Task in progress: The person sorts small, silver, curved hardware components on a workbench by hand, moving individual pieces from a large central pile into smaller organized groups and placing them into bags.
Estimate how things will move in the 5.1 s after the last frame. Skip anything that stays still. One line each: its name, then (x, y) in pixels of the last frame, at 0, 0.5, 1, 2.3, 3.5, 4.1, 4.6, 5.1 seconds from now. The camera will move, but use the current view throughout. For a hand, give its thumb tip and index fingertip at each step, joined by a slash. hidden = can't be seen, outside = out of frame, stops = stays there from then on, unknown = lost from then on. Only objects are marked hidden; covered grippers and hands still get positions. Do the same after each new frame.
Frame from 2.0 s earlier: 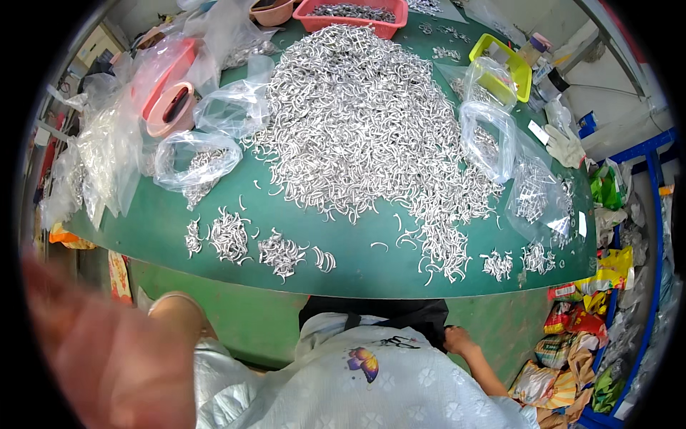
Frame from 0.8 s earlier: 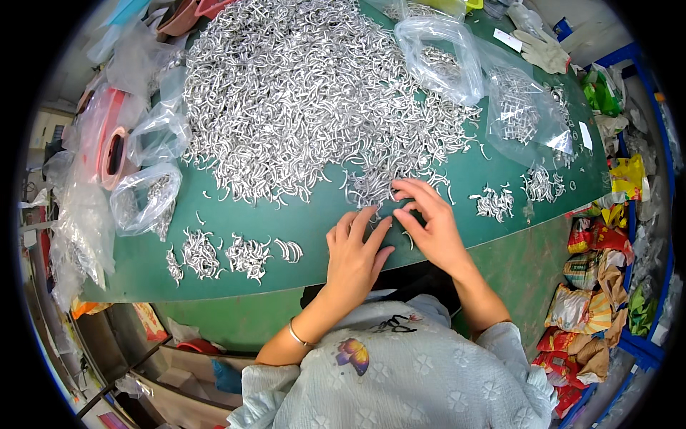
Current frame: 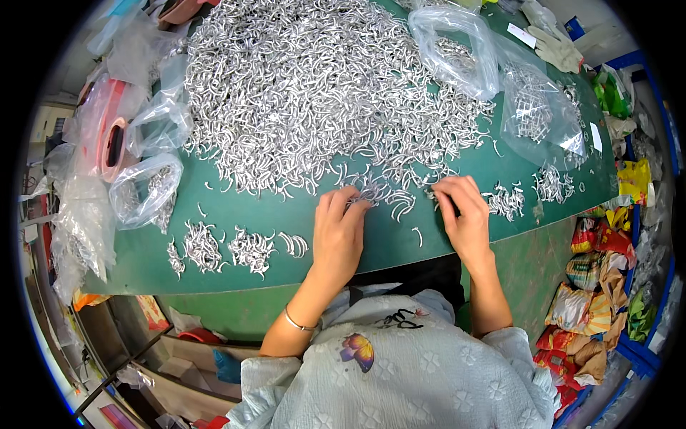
curved silver piece: (418, 236) (418, 236) (387, 251) hidden hidden hidden hidden hidden
curved silver piece: hidden hidden hidden hidden hidden (436, 193) (405, 220) (404, 241)
left hand: (360, 211)/(366, 204) (356, 204)/(360, 183) (384, 258)/(386, 238) (388, 255)/(391, 247) (383, 254)/(388, 247) (383, 254)/(388, 247) (386, 255)/(390, 244) (391, 252)/(390, 242)
right hand: (437, 196)/(437, 186) (426, 201)/(430, 194) (403, 239)/(403, 231) (425, 207)/(426, 197) (445, 181)/(448, 178) (436, 197)/(438, 190) (414, 221)/(417, 216) (410, 240)/(409, 231)

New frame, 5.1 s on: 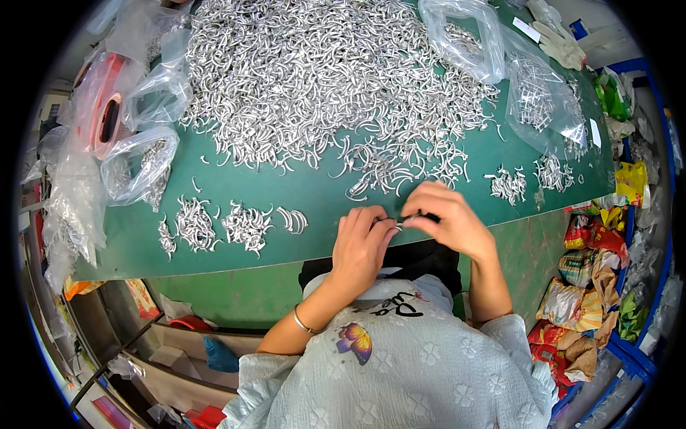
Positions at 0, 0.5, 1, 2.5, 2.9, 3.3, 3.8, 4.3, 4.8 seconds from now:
right hand: (412, 220)/(412, 210) (457, 151)/(456, 144) (425, 162)/(428, 155) (430, 169)/(434, 167) (432, 188)/(437, 183) (413, 199)/(419, 199) (409, 202)/(412, 195) (385, 200)/(372, 183) (393, 176)/(390, 161)

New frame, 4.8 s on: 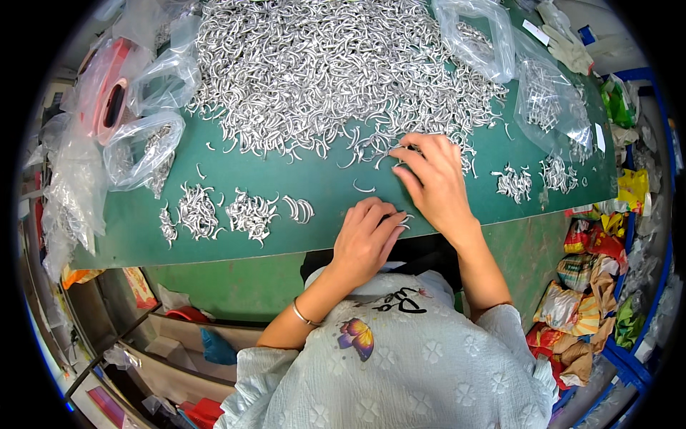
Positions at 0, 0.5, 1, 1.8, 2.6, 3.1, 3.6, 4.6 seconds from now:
right hand: (401, 169)/(399, 154) (401, 180)/(400, 167) (406, 168)/(407, 158) (440, 145)/(437, 135) (361, 185)/(375, 142) (470, 167)/(477, 162) (419, 219)/(422, 216) (461, 166)/(465, 164)

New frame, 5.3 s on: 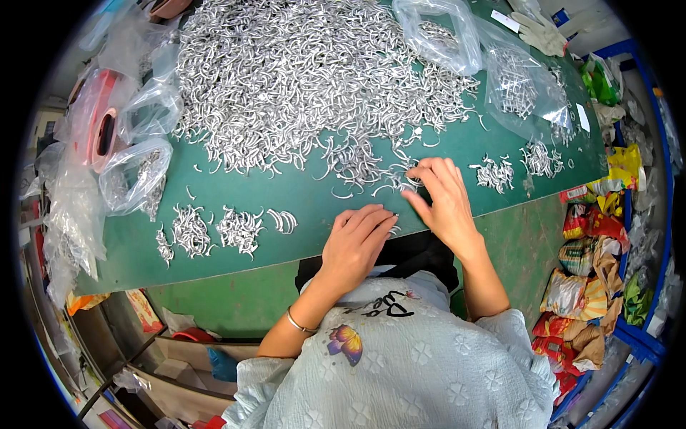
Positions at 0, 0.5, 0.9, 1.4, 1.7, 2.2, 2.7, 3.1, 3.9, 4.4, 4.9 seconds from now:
curved silver piece: hidden hidden hidden hidden hidden (421, 151) (395, 205) (390, 206) hidden hidden hidden
right hand: (411, 186)/(416, 174) (428, 169)/(432, 156) (447, 154)/(450, 145) (440, 146)/(444, 145) (428, 155)/(435, 154) (422, 158)/(428, 157) (403, 211)/(409, 206) (403, 210)/(399, 200) (407, 184)/(405, 177) (426, 167)/(426, 158) (394, 156)/(392, 145)

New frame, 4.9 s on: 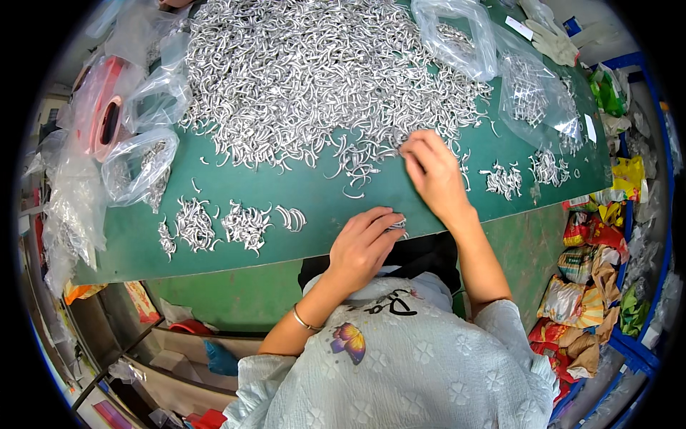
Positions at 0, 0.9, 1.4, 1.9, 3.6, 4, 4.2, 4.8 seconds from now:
right hand: (405, 158)/(403, 146) (438, 153)/(440, 148) (425, 160)/(426, 138) (440, 131)/(442, 109) (417, 158)/(420, 152) (408, 161)/(411, 153) (414, 158)/(415, 151) (435, 147)/(433, 139)

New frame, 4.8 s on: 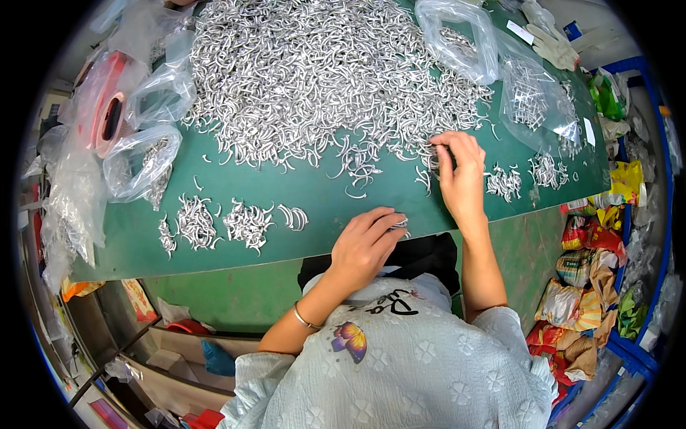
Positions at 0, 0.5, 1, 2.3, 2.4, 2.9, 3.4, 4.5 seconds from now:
right hand: (437, 149)/(435, 141) (424, 157)/(427, 153) (425, 158)/(430, 153) (408, 205)/(412, 202) (409, 210)/(412, 205) (438, 167)/(448, 157) (431, 146)/(438, 138) (422, 145)/(422, 133)

